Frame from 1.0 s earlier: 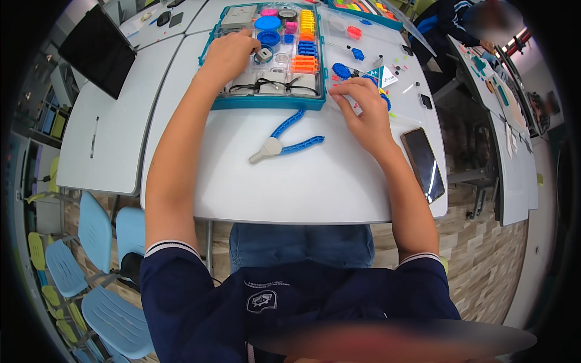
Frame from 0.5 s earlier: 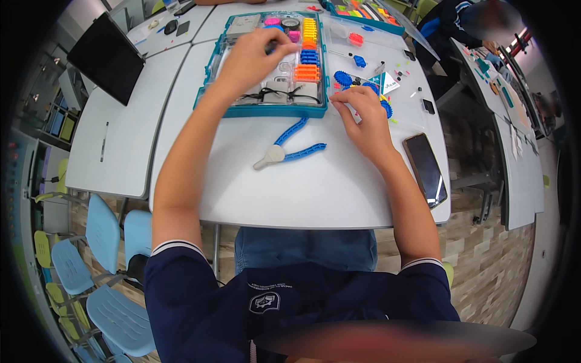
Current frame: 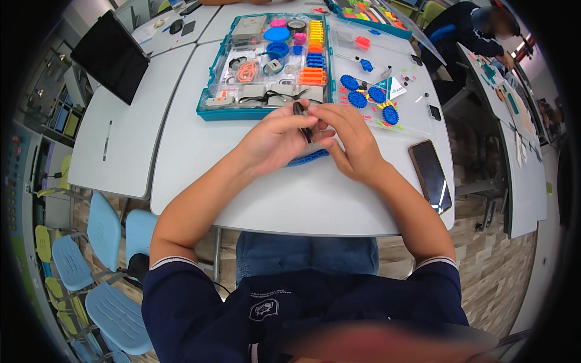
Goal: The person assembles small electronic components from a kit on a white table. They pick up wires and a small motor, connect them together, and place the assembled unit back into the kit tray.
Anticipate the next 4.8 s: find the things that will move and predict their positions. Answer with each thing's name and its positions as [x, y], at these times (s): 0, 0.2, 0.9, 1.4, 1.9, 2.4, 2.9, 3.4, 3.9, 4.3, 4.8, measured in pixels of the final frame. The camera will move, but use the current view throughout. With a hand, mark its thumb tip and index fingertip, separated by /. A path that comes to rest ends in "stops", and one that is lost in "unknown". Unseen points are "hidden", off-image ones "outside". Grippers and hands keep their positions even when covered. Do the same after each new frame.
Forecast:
small grey motor with coiled black cable: [302, 123] [307, 122] [314, 108] [317, 112] [323, 121] [343, 89] [291, 76] stops
left hand: [311, 111]/[318, 106] [299, 99]/[318, 104] [311, 109]/[323, 100] [314, 111]/[324, 107] [319, 124]/[314, 100] [330, 152]/[324, 121] [337, 172]/[347, 146] [337, 174]/[348, 153] [278, 74]/[281, 66] [276, 72]/[279, 66] [283, 76]/[279, 70]
right hand: [320, 137]/[320, 109] [317, 146]/[320, 116] [328, 123]/[331, 105] [332, 119]/[333, 101] [332, 130]/[329, 121] [347, 99]/[342, 92] [301, 75]/[299, 73] [293, 72]/[298, 67] [290, 70]/[289, 62] [297, 76]/[294, 65] [294, 86]/[296, 69]

